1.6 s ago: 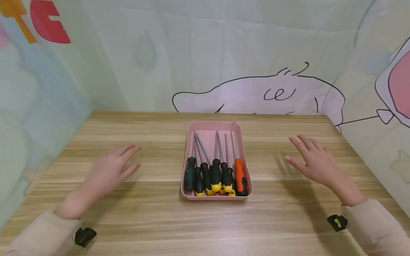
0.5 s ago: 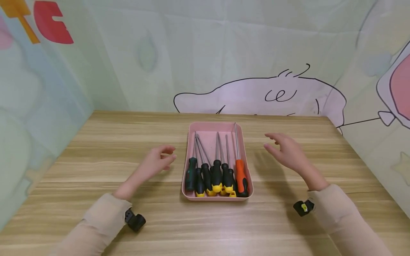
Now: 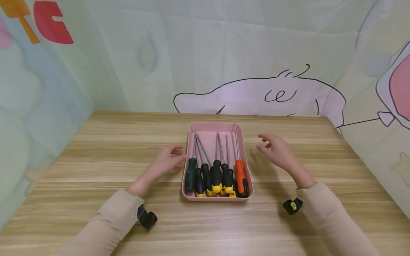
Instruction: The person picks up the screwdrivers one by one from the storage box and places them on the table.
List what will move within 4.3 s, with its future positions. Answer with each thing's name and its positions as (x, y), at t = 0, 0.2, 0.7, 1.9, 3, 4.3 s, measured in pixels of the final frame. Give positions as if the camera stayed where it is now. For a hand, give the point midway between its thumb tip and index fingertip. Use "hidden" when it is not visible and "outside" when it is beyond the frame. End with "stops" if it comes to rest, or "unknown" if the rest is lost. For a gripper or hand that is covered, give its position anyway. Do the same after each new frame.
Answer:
right hand: (249, 141) (246, 142) (239, 143) (219, 144) (206, 152) (202, 153)

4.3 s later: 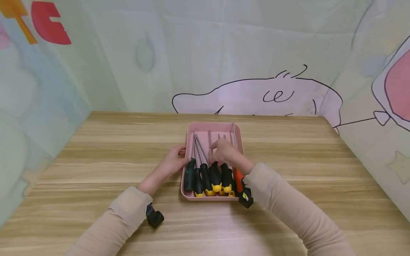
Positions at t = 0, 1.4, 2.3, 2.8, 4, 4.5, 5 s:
black and yellow screwdriver: (213, 165) (221, 153) (242, 147) (255, 149) (267, 155) (265, 160) (265, 162)
right hand: (201, 154) (210, 140) (232, 135) (245, 137) (257, 145) (256, 149) (255, 153)

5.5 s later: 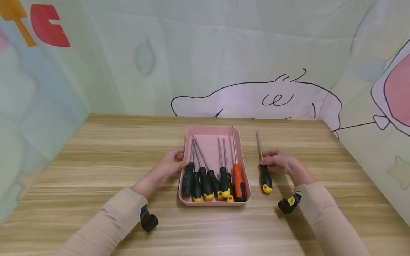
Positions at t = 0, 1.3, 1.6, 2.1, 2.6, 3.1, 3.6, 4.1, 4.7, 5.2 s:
right hand: (252, 158) (253, 157) (255, 153) (254, 148) (249, 142) (243, 139) (238, 137) (232, 136) (221, 136) (211, 138)

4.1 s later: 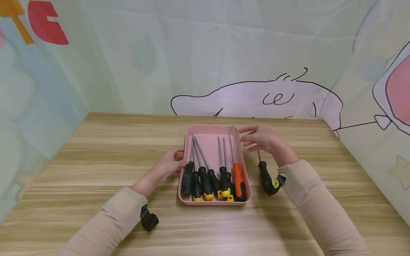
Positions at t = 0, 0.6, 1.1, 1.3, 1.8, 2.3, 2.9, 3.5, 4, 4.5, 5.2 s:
right hand: (232, 135) (221, 135) (211, 138) (207, 139) (199, 144) (193, 148) (186, 151) (183, 153) (182, 155) stops

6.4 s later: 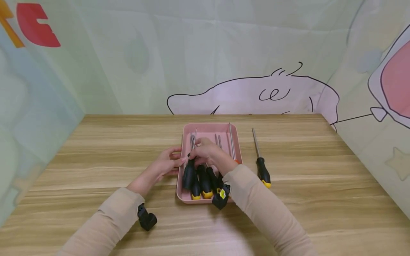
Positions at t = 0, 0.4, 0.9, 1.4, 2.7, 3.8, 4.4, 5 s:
dark green screwdriver: (191, 162) (192, 160) (194, 158) (196, 157) (211, 155) (230, 155) (241, 154) (249, 154)
right hand: (184, 150) (184, 148) (186, 145) (187, 145) (202, 143) (220, 142) (230, 141) (237, 142)

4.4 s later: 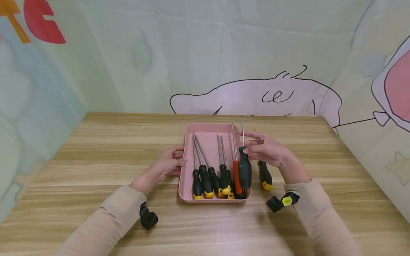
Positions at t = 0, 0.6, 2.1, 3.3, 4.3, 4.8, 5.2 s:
dark green screwdriver: (244, 155) (252, 155) (277, 162) (274, 165) stops
right hand: (233, 142) (241, 143) (265, 150) (264, 154) (262, 155) (265, 154) (268, 149)

